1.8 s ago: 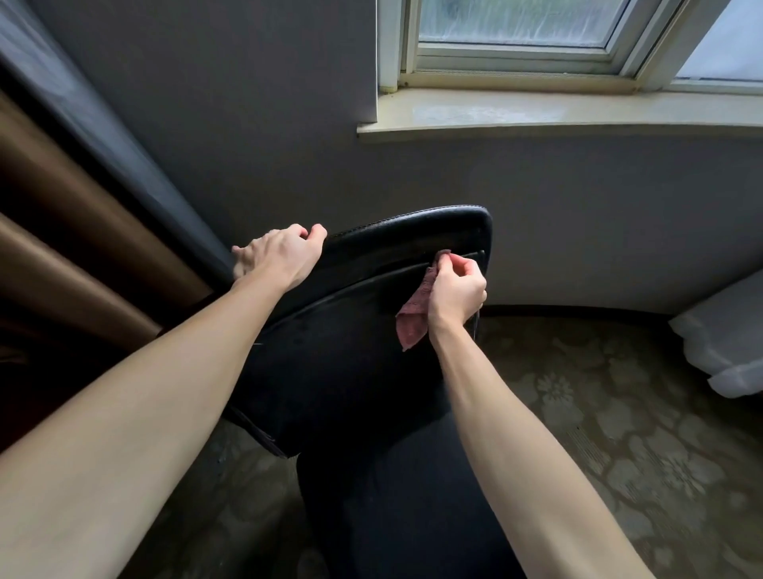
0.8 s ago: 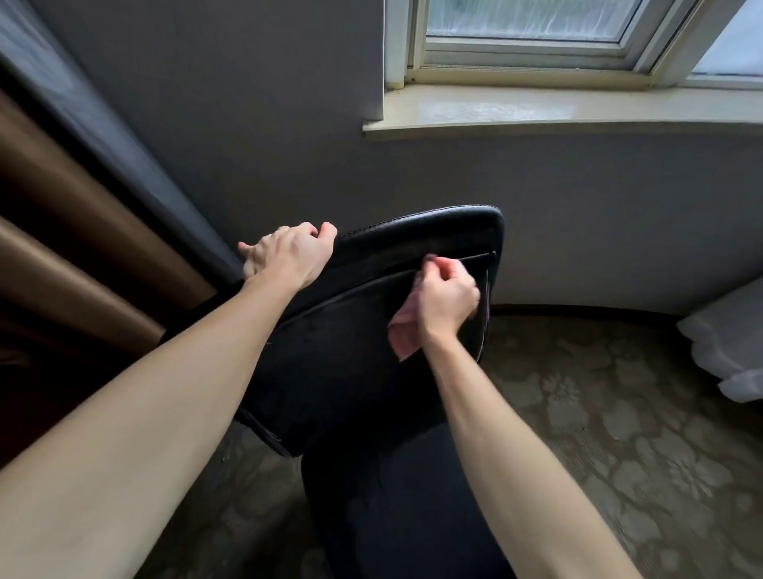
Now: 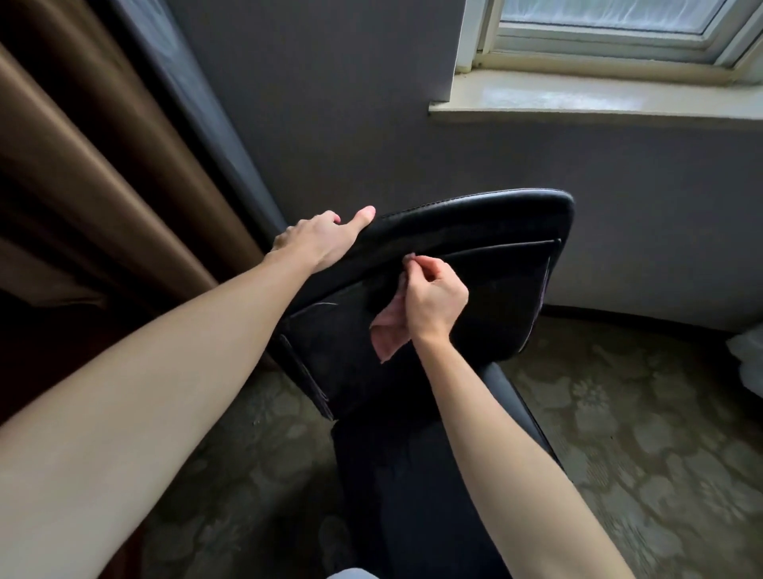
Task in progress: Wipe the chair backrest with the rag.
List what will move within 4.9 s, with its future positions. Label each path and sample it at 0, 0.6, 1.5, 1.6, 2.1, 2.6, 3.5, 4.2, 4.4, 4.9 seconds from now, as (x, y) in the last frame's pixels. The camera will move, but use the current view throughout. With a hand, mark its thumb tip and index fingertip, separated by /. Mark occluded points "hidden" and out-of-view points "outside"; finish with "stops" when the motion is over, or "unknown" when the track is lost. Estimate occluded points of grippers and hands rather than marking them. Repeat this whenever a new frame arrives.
pink rag: (391, 320) (382, 317) (422, 303) (418, 304) (294, 362) (286, 358) (390, 314) (455, 273) (435, 275) (523, 278)
left hand: (370, 207)/(337, 220) (370, 203)/(339, 218) (374, 202)/(344, 221) (359, 217)/(330, 230) (334, 243)/(306, 246) (320, 232)/(302, 251) (322, 230)/(301, 247) (394, 193)/(361, 203) (391, 194)/(359, 205) (474, 185)/(440, 178)
right hand: (412, 260)/(408, 260) (401, 260)/(398, 260) (451, 245)/(447, 248) (452, 245)/(449, 246) (315, 303)/(314, 300) (266, 333)/(264, 327) (416, 256)/(416, 256) (488, 222)/(484, 221) (401, 243)/(396, 238) (568, 234)/(561, 239)

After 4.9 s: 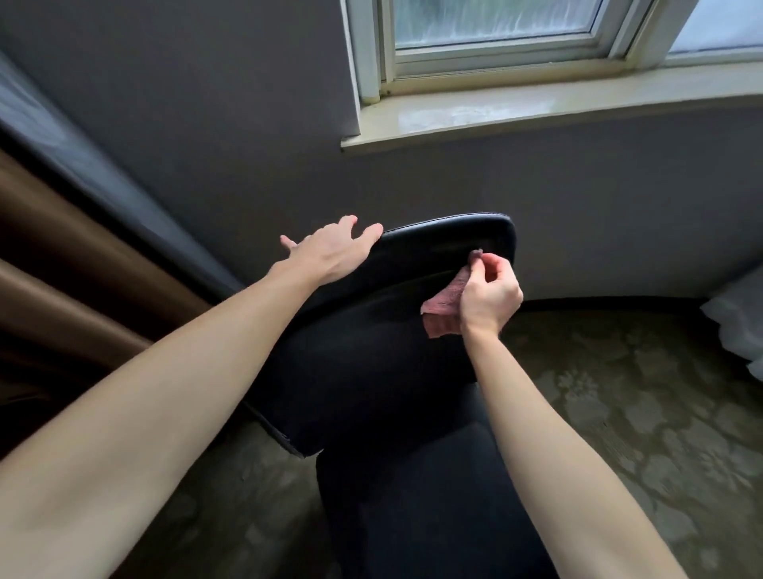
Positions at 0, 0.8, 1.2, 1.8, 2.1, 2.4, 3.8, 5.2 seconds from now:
pink rag: (448, 303) (479, 314) (495, 272) (504, 263) (497, 266) (507, 268) (569, 295) (527, 292)
left hand: (374, 223)/(349, 217) (445, 211)/(406, 206) (470, 197)/(433, 201) (459, 202)/(426, 204) (459, 201)/(424, 207) (469, 202)/(432, 207) (545, 225)/(477, 202) (526, 275)/(507, 251)
right hand: (480, 254)/(477, 259) (509, 268)/(503, 269) (518, 214)/(513, 216) (504, 206)/(496, 206) (502, 205)/(494, 207) (511, 205)/(505, 209) (571, 265)/(560, 238) (538, 277)/(522, 258)

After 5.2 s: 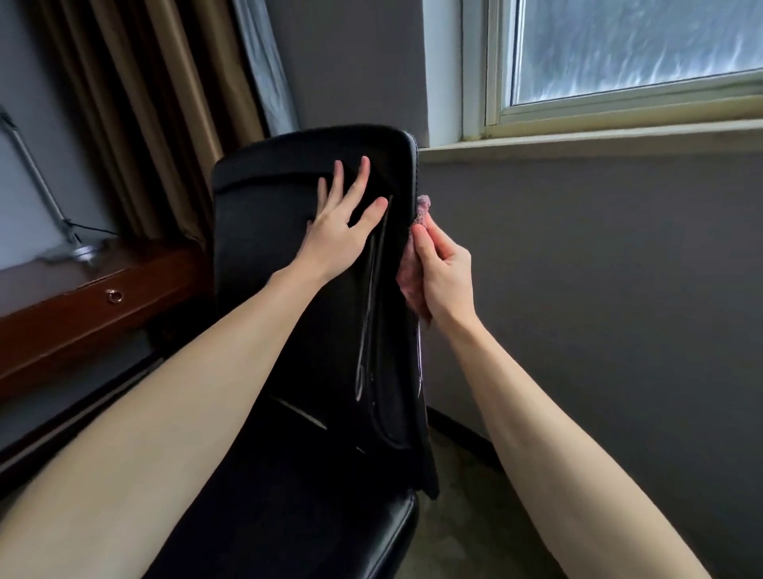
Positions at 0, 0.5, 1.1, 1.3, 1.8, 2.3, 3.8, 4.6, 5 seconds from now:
pink rag: (412, 263) (413, 225) (407, 278) (405, 234) (406, 354) (398, 311) (409, 341) (410, 345) (414, 399)
left hand: (380, 199)/(364, 156) (382, 217)/(378, 186) (386, 237)/(373, 194) (386, 243)/(372, 200) (383, 274)/(361, 227) (377, 275)/(354, 229) (387, 287)/(359, 236) (377, 310)/(349, 256) (378, 313)/(350, 258)
right hand: (416, 231)/(418, 210) (415, 186)/(416, 164) (413, 246)/(413, 223) (403, 196)/(406, 172) (407, 328)/(406, 306) (395, 284)/(402, 259) (412, 314)/(407, 296) (411, 320)/(407, 297) (415, 376)/(415, 351)

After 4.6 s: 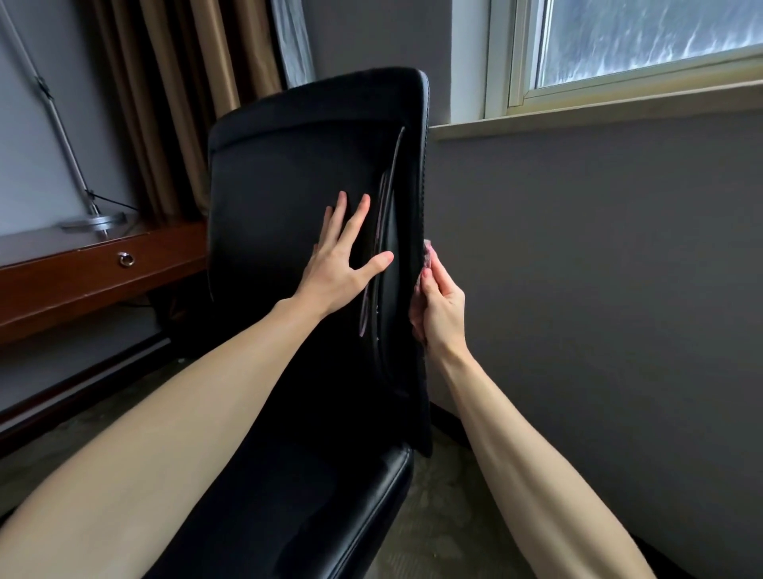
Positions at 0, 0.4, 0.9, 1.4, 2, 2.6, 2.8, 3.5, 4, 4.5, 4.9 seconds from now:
pink rag: (420, 298) (420, 359) (418, 282) (419, 326) (418, 304) (429, 330) (440, 308) (353, 264) (337, 243) (343, 240) (349, 223)
left hand: (388, 252)/(363, 194) (389, 256)/(364, 197) (388, 253)/(365, 197) (387, 252)/(364, 197) (387, 251)/(365, 197) (385, 245)/(366, 198) (390, 248)/(381, 208) (347, 232)/(341, 225) (333, 199)/(322, 191) (344, 232)/(343, 206) (359, 217)/(341, 184)
right hand: (422, 271)/(420, 248) (423, 335)/(425, 310) (422, 257)/(427, 233) (421, 298)/(421, 274) (417, 288)/(428, 252) (426, 285)/(422, 275) (435, 255)/(431, 251) (377, 223)/(376, 223) (404, 206)/(415, 201) (404, 222)/(407, 198) (407, 224)/(406, 200)

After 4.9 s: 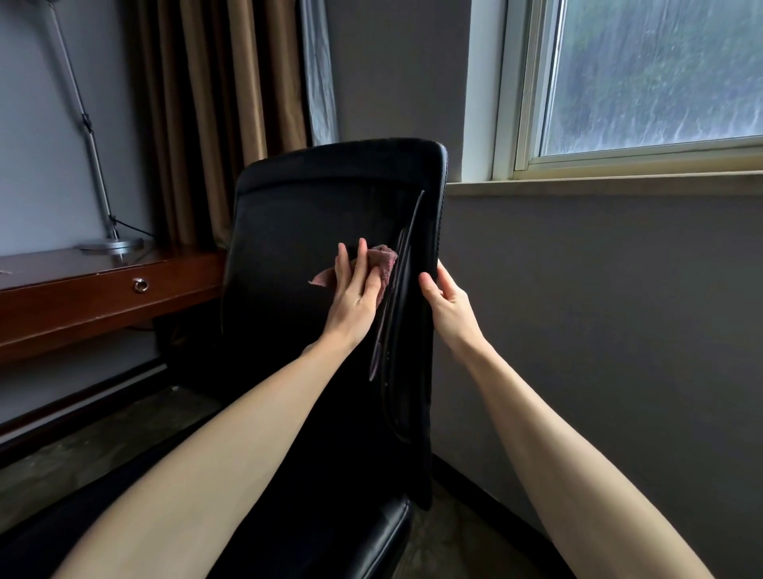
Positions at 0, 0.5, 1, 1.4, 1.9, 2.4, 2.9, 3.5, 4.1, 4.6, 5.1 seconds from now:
pink rag: (366, 271) (371, 260) (384, 229) (380, 299) (376, 263) (364, 344) (369, 311) (362, 321) (362, 378) (364, 283) (370, 345)
left hand: (376, 266)/(361, 235) (385, 265)/(381, 255) (400, 243)/(400, 216) (395, 324)/(398, 294) (407, 284)/(397, 244) (412, 380)/(382, 320) (414, 360)/(385, 290) (420, 358)/(373, 294) (415, 433)/(376, 355) (418, 322)/(376, 261) (418, 389)/(383, 321)
right hand: (421, 276)/(420, 253) (422, 277)/(418, 254) (426, 279)/(424, 255) (424, 278)/(427, 258) (425, 277)/(421, 257) (423, 284)/(429, 265) (418, 304)/(419, 285) (420, 308)/(415, 290) (418, 307)/(419, 289) (423, 309)/(420, 291) (423, 310)/(423, 292)

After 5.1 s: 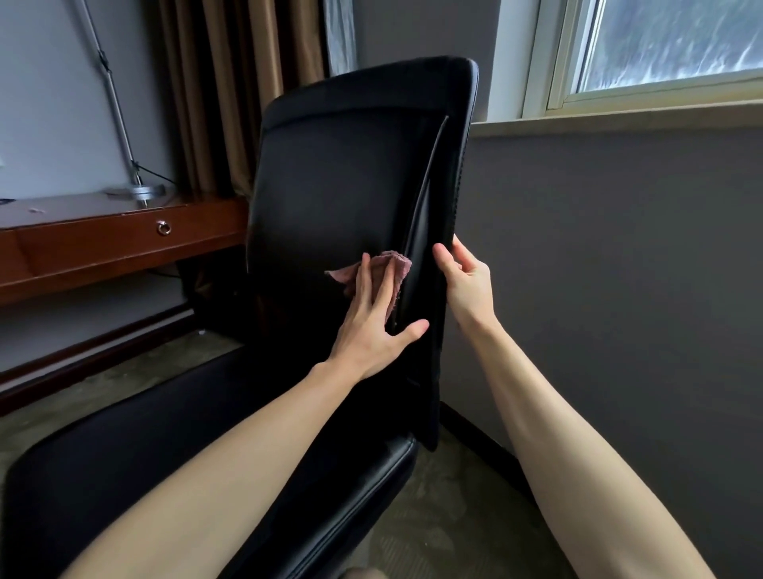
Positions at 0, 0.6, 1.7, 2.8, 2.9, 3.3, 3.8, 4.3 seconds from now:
pink rag: (379, 278) (391, 202) (379, 261) (410, 298) (423, 307) (473, 324) (442, 340) (443, 340)
left hand: (425, 323)/(394, 255) (433, 226)/(410, 179) (410, 281)/(398, 240) (417, 315)/(414, 266) (414, 316)/(410, 265) (409, 302)/(383, 247) (412, 305)/(380, 253) (410, 308)/(380, 254)
right hand: (435, 246)/(436, 229) (439, 249)/(441, 227) (432, 244)/(432, 225) (442, 286)/(437, 296) (465, 290)/(459, 298) (479, 310)/(469, 315) (438, 322)/(438, 319) (436, 330)/(432, 320)

